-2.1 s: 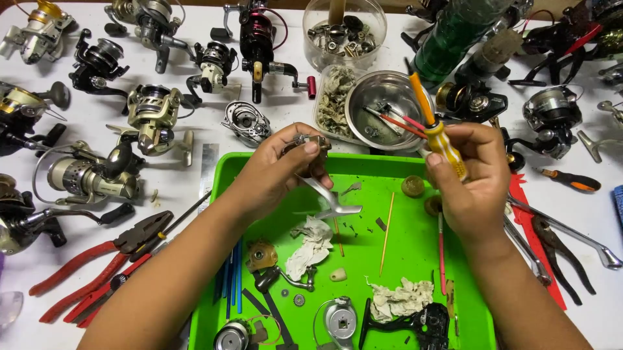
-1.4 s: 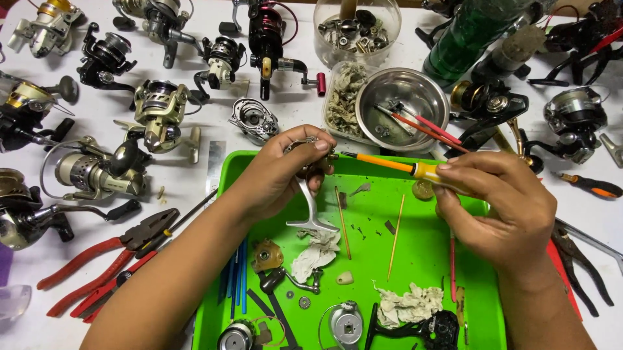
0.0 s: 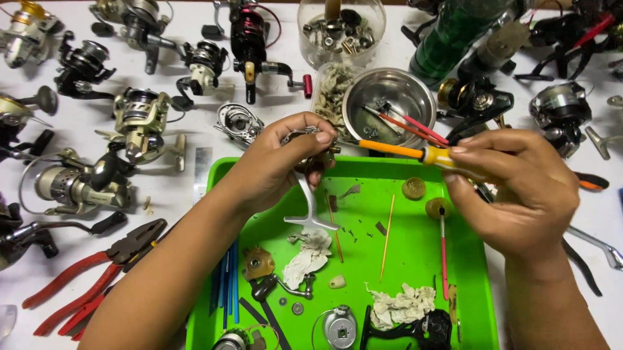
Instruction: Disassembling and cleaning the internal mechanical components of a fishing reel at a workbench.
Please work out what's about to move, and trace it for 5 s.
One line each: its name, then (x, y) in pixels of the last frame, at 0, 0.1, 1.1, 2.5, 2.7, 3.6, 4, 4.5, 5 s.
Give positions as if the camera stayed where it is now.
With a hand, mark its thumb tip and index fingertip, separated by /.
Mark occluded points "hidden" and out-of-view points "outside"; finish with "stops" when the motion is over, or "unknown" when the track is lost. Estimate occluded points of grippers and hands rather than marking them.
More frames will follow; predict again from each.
yellow and orange screwdriver: (430, 156) (421, 158) (399, 180) (398, 177) (394, 178) (391, 183) (388, 185) (388, 184) (389, 179)
open reel body with silver foot: (308, 157) (306, 160) (299, 165) (292, 163) stops
left hand: (328, 138)/(329, 140) (326, 146)/(327, 146) (329, 139)/(313, 158) (319, 133)/(303, 153) (319, 135)/(305, 156) (323, 139)/(307, 158) (320, 143)/(306, 160) (320, 145)/(309, 161) (321, 138)/(305, 157)
right hand: (447, 165)/(459, 152) (441, 168)/(449, 156) (417, 186)/(421, 178) (409, 192)/(417, 175) (406, 194)/(413, 176) (400, 191)/(403, 183) (395, 202)/(401, 180) (395, 201)/(398, 175) (397, 194)/(400, 171)

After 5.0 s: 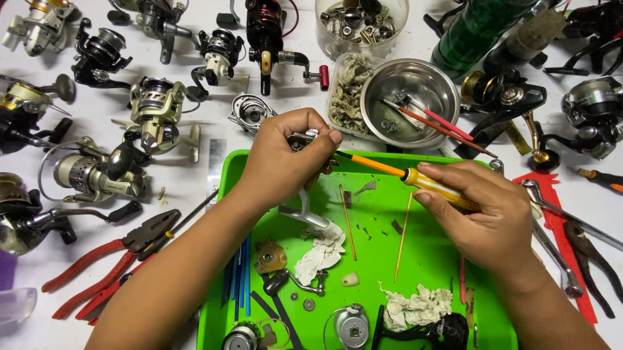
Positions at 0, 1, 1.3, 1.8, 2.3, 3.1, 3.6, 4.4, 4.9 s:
yellow and orange screwdriver: (411, 176) (403, 182) (402, 182) (400, 188) (402, 188) (484, 265) (551, 245) hidden hidden
open reel body with silver foot: (310, 156) (308, 152) (308, 151) (306, 153) (306, 153) (298, 126) (318, 137) (363, 158) (396, 178)
left hand: (340, 132)/(323, 150) (331, 120)/(321, 142) (331, 121)/(320, 144) (332, 123)/(318, 144) (335, 126)/(320, 145) (296, 89)/(308, 93) (324, 107)/(322, 105) (344, 153)/(358, 113) (368, 195)/(376, 151)
right hand: (418, 193)/(423, 168) (410, 198)/(418, 175) (410, 199)/(417, 176) (408, 209)/(412, 182) (409, 203)/(409, 182) (504, 289)/(494, 257) (558, 264)/(565, 249) (410, 191)/(396, 157) (411, 166)/(397, 154)

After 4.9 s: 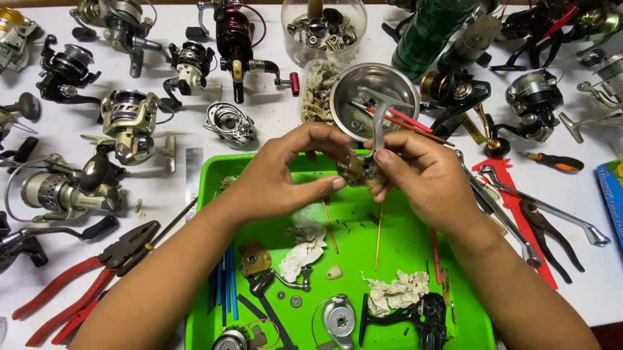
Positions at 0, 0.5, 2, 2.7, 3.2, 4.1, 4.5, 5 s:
left hand: (343, 186)/(346, 144) (336, 177)/(337, 167) (338, 177)/(336, 169) (340, 178)/(340, 169) (335, 179)/(334, 175) (337, 177)/(334, 175) (336, 180)/(336, 173) (335, 179)/(333, 178)

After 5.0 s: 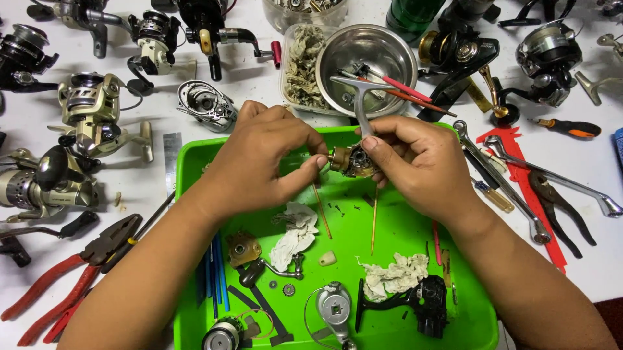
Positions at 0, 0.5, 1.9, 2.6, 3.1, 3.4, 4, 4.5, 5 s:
open reel body with silver foot: (356, 159) (355, 160) (353, 169) (353, 167) (352, 168) (353, 166) (354, 154) (328, 129) (309, 95)
left hand: (321, 162)/(319, 160) (320, 164)/(320, 157) (321, 171)/(320, 163) (319, 169)/(325, 156) (321, 166)/(320, 157) (321, 165)/(322, 156) (312, 154)/(330, 113) (302, 135)/(313, 109) (289, 107)/(285, 72)
right hand: (365, 143)/(360, 136) (363, 146)/(359, 136) (358, 155)/(355, 146) (359, 152)/(358, 147) (356, 154)/(356, 146) (359, 153)/(355, 143) (365, 139)/(360, 128) (343, 107)/(336, 86) (313, 242)/(287, 233)

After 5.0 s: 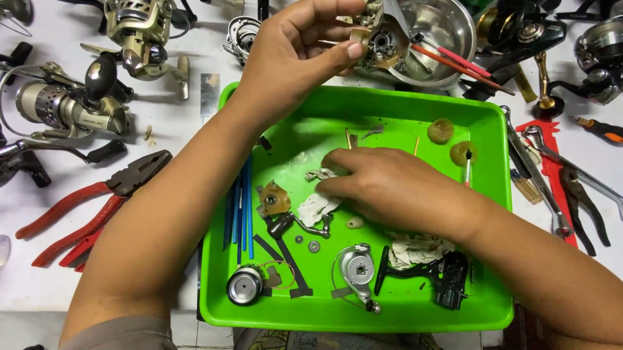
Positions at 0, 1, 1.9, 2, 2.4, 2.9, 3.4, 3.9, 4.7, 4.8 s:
open reel body with silver foot: (384, 41) (370, 31) (378, 52) (377, 51) (359, 70) (324, 126) (326, 125) (319, 130) stops
crumpled white tissue: (319, 199) (552, 174) (544, 180) stops
left hand: (362, 50)/(362, 11) (350, 36)/(337, 16) (363, 59)/(359, 15) (362, 60)/(358, 15) outside outside outside outside outside/(336, 13) (330, 4)/(352, 17)
right hand: (347, 202)/(322, 189) (563, 192)/(568, 180) (455, 51)/(447, 39) (414, 58)/(404, 49) (377, 70)/(377, 75) (337, 125)/(341, 127) (338, 126)/(343, 124) (332, 126)/(338, 129) (424, 62)/(414, 57) (483, 21)/(471, 14)

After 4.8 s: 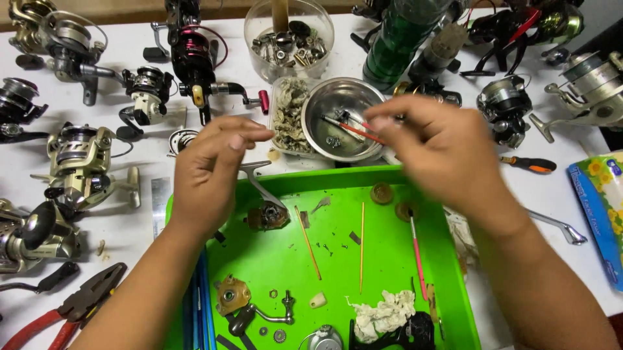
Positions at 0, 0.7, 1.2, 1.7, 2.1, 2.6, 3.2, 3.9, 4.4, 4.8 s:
pink-handled cleaning brush: (362, 123) (362, 123) (362, 123) (367, 124) (367, 119) (363, 126) (385, 104) (387, 93) (363, 111) (390, 91)
left hand: (241, 137)/(267, 135) (310, 72)/(320, 39) (319, 99)/(326, 79) (321, 121)/(324, 122) (317, 118)/(320, 121) (328, 124)/(328, 125) (330, 128)/(327, 124) (326, 89)/(328, 96) (320, 91)/(325, 93) (325, 94)/(330, 98)
right hand: (374, 127)/(365, 119) (481, 108)/(443, 55) (394, 106)/(381, 98) (377, 128)/(389, 125) (378, 120)/(384, 114) (371, 129)/(384, 127) (390, 108)/(395, 105) (380, 98)/(378, 93) (366, 115)/(358, 109) (390, 100)/(381, 91)

